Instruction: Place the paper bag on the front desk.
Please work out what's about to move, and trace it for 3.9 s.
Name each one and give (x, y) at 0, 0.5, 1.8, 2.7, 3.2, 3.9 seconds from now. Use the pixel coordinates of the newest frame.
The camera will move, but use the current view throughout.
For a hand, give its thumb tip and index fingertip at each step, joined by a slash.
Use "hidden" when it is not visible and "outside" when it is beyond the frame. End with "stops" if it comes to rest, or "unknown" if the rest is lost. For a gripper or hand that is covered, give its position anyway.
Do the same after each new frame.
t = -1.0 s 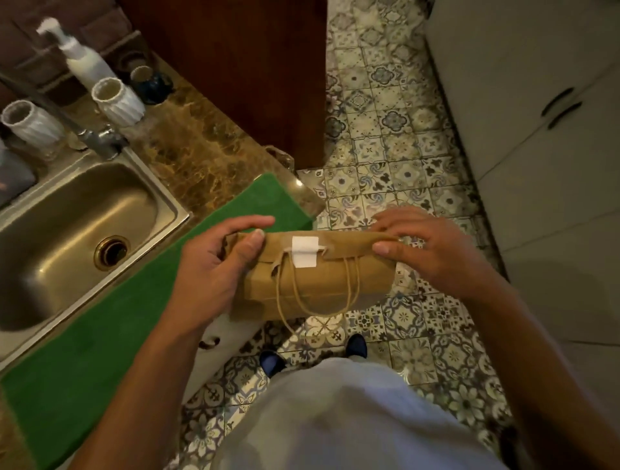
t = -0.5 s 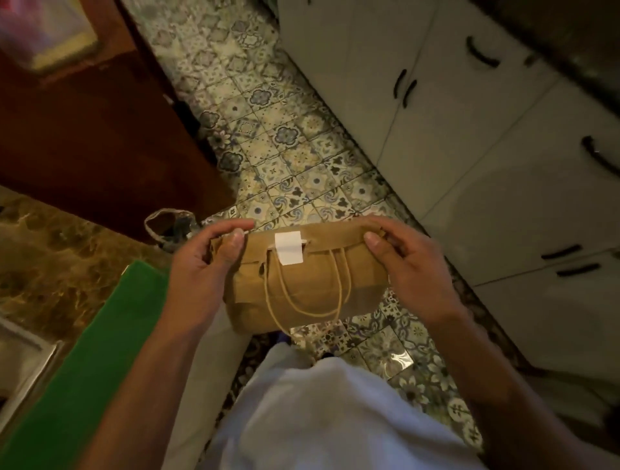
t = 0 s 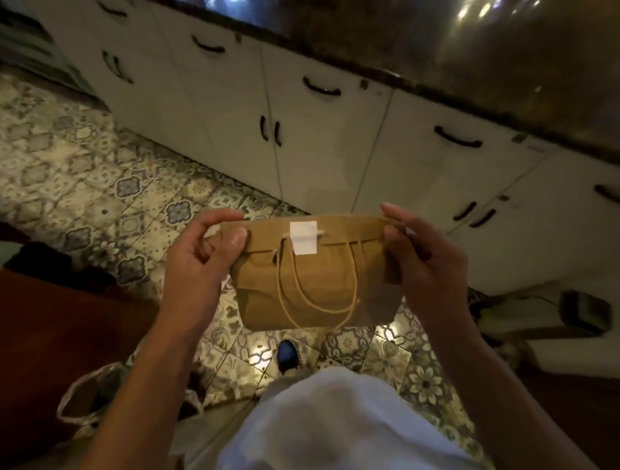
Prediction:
brown paper bag with handles: (316, 273) (403, 164) outside outside outside outside
left hand: (242, 229)/(239, 213) (347, 102)/(352, 76) outside outside outside outside
right hand: (390, 232)/(386, 208) (503, 142)/(511, 114) outside outside outside outside

